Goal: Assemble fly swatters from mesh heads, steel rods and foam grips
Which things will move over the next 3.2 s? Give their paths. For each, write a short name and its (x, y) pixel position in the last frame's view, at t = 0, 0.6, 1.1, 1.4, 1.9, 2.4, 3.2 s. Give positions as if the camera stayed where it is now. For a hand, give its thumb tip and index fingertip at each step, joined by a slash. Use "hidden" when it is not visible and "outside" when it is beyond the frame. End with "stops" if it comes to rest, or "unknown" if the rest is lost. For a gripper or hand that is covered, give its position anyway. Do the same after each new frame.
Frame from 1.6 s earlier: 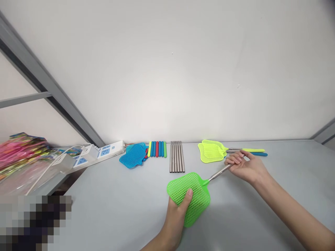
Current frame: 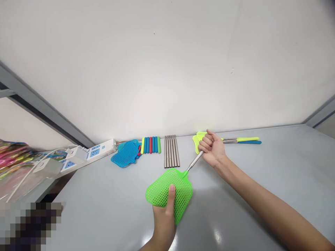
green mesh swatter head: (170, 195) (171, 192) (190, 189) (194, 184) (193, 182) (171, 184) (171, 182)
steel rod: (199, 155) (200, 155) (223, 146) (230, 143) (229, 140) (206, 154) (205, 154)
left hand: (173, 186)/(168, 178) (173, 183)/(169, 175) (188, 191)/(194, 190) (185, 188)/(194, 212) (184, 186)/(189, 206) (163, 179)/(165, 175) (164, 177)/(166, 171)
right hand: (207, 131)/(214, 143) (211, 129)/(217, 142) (234, 113)/(245, 128) (244, 110)/(255, 126) (244, 107)/(251, 122) (220, 129)/(226, 143) (219, 131)/(224, 143)

